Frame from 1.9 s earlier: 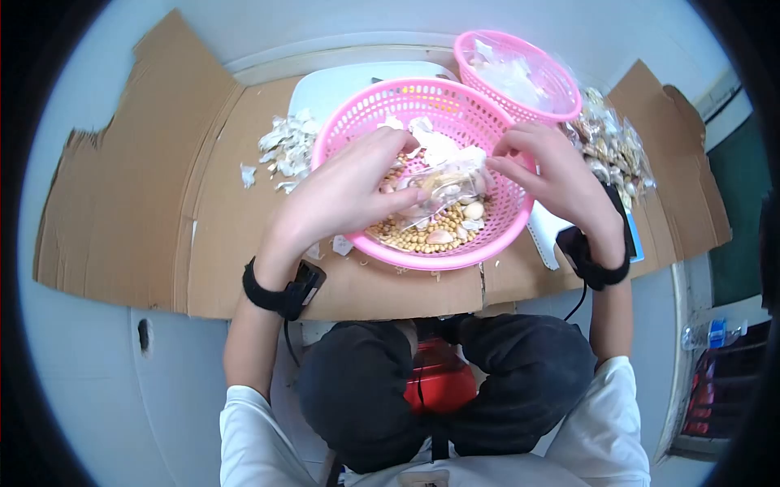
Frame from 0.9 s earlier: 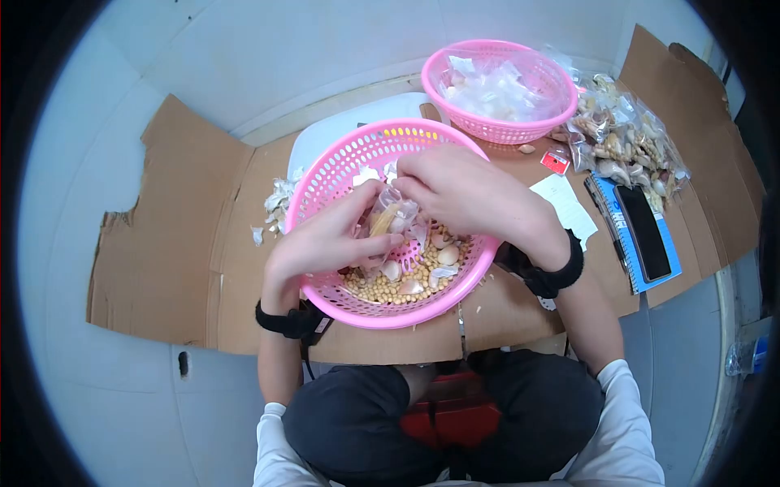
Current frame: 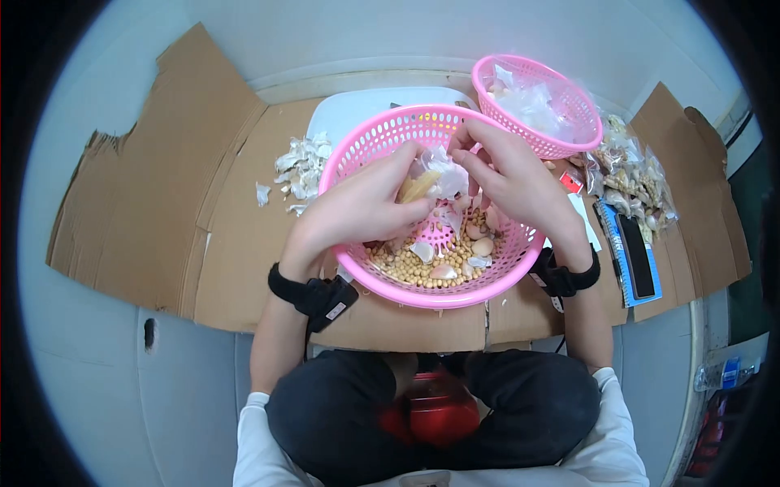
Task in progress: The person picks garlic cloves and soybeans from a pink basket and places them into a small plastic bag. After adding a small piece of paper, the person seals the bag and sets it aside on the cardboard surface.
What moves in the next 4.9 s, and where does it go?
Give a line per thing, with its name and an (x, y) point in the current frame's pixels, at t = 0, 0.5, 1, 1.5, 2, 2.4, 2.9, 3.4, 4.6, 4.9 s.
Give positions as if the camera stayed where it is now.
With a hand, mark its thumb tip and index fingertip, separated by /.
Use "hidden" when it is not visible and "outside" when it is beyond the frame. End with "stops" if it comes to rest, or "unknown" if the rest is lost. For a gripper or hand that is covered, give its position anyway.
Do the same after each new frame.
small clear plastic bag: (431, 180) (423, 195) (413, 187) (415, 190) (416, 192) (417, 191) (416, 192) (415, 191) (409, 187) (410, 187)
left hand: (428, 208)/(420, 173) (430, 222)/(426, 167) (421, 210)/(415, 157) (421, 212)/(418, 163) (419, 213)/(418, 164) (416, 217)/(418, 166) (418, 217)/(420, 161) (419, 215)/(419, 166) (423, 208)/(409, 171) (425, 207)/(405, 177)
right hand: (457, 150)/(459, 150) (453, 176)/(445, 165) (461, 212)/(455, 204) (455, 233)/(453, 225) (456, 255)/(457, 249) (453, 235)/(453, 226) (456, 234)/(454, 227) (468, 178)/(466, 168) (474, 209)/(474, 201) (471, 208)/(473, 200)

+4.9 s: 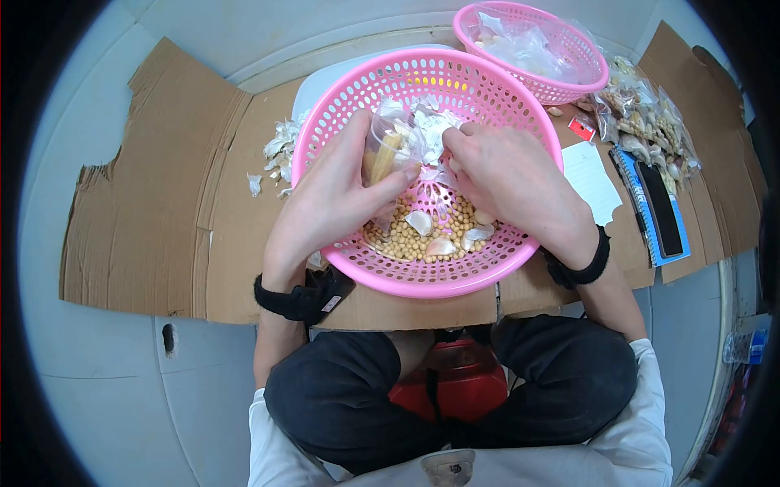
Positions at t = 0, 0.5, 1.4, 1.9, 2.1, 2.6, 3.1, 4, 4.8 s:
small clear plastic bag: (391, 152) (394, 157) (395, 158) (384, 146) (384, 145) (399, 155) (405, 173) (410, 185) (401, 175)
white garlic clove: (418, 222) (418, 222) (418, 222) (432, 219) (434, 191) (438, 102) (441, 129) hidden hidden
left hand: (410, 172)/(385, 142) (418, 183)/(394, 141) (414, 183)/(398, 140) (409, 162)/(386, 130) (409, 158)/(388, 120) (418, 186)/(404, 131) (424, 201)/(410, 143) (422, 215)/(412, 158) (425, 194)/(406, 150)
right hand: (466, 166)/(468, 157) (442, 116)/(435, 93) (448, 133)/(442, 129) (438, 229)/(435, 215) (444, 138)/(456, 137) (421, 94)/(411, 104) (441, 137)/(444, 133) (467, 169)/(423, 160) (465, 181)/(472, 169)

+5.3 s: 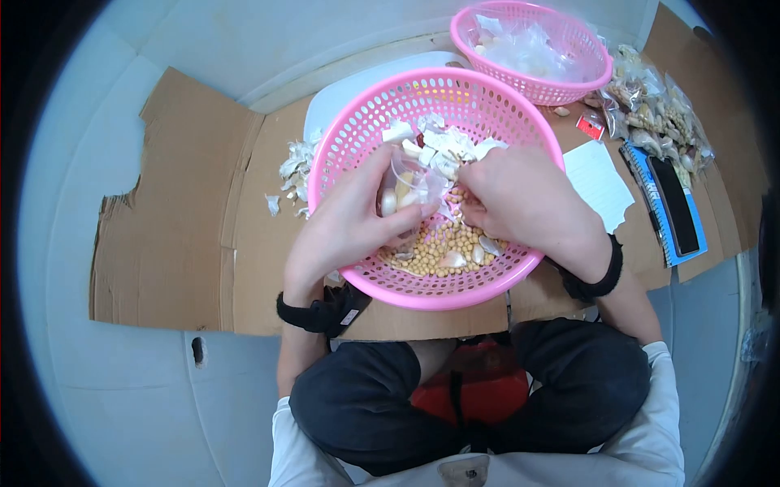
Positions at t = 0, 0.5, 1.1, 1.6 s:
right hand: (477, 198)/(483, 188) (452, 153)/(460, 141) (471, 169)/(433, 165) (425, 188)/(434, 187)

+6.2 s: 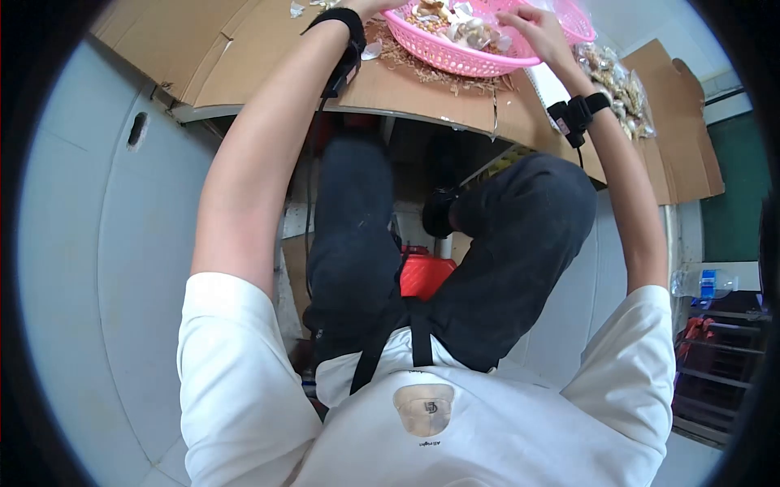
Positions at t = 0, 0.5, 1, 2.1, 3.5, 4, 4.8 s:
small clear plastic bag: (487, 34) (487, 35) (482, 32) (509, 28) (457, 9) stops
left hand: outside outside outside outside (469, 16)/outside stops
right hand: (501, 16)/(504, 22) (499, 18)/(503, 23) (499, 17)/(500, 21) (531, 13)/(530, 17) (540, 250)/(539, 245) (478, 334)/(475, 316) (497, 353)/(487, 345)

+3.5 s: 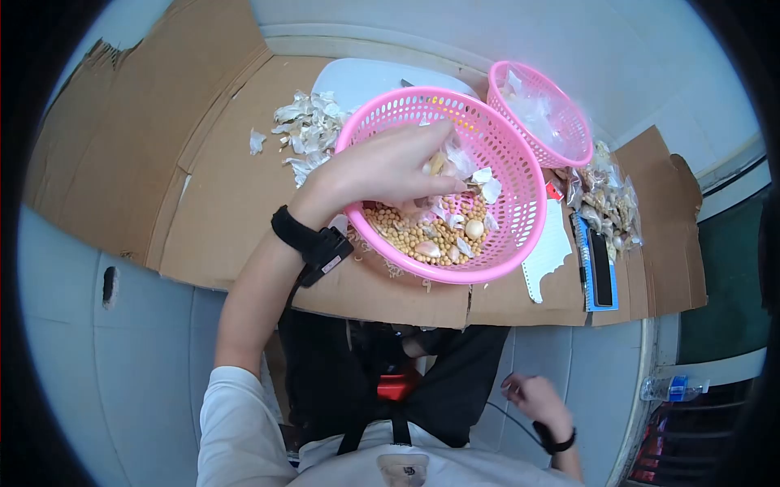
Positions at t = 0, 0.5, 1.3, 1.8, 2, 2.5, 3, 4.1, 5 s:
small clear plastic bag: (441, 168) (440, 163) (441, 167) (443, 160) (439, 137) (426, 142) (426, 151) (429, 156) (428, 159)
left hand: (454, 186)/(449, 146) (455, 184)/(446, 149) (454, 186)/(442, 152) (462, 182)/(448, 151) (462, 169)/(449, 131) (448, 170)/(440, 128) (443, 176)/(441, 135) (445, 186)/(442, 150) (442, 189)/(436, 156)
right hand: (507, 394)/(507, 388) (449, 443)/(448, 426) (466, 464)/(458, 455) (486, 458)/(469, 434) (556, 298)/(543, 267) (452, 196)/(455, 189) (458, 208)/(456, 197) (456, 199)/(458, 195) (477, 140)/(477, 137)

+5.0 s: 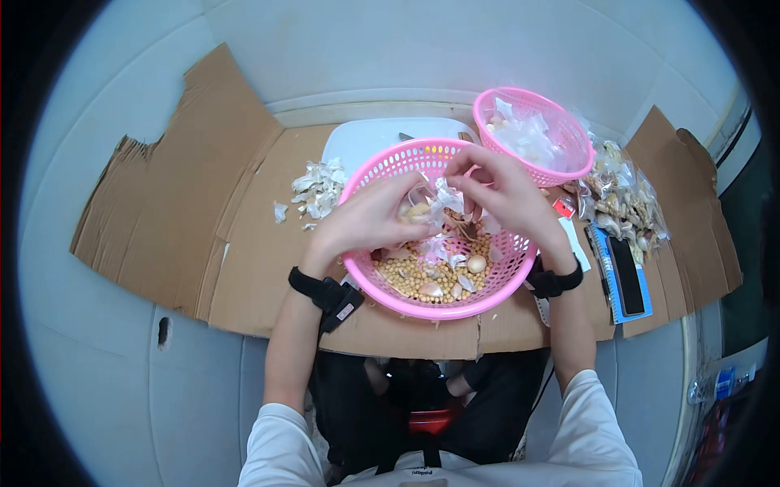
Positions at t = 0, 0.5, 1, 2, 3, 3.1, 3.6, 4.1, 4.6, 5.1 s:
left hand: (431, 234)/(426, 203) (436, 230)/(435, 196) (434, 220)/(430, 186) (436, 220)/(430, 192) (434, 223)/(428, 194) stops
right hand: (452, 183)/(453, 180) (447, 186)/(444, 186) (456, 242)/(449, 230) (459, 253)/(456, 246) (449, 204)/(456, 201) (450, 182)/(458, 184) (444, 189)/(447, 189) (448, 243)/(449, 232) (454, 257)/(453, 249) (453, 250)/(449, 242)

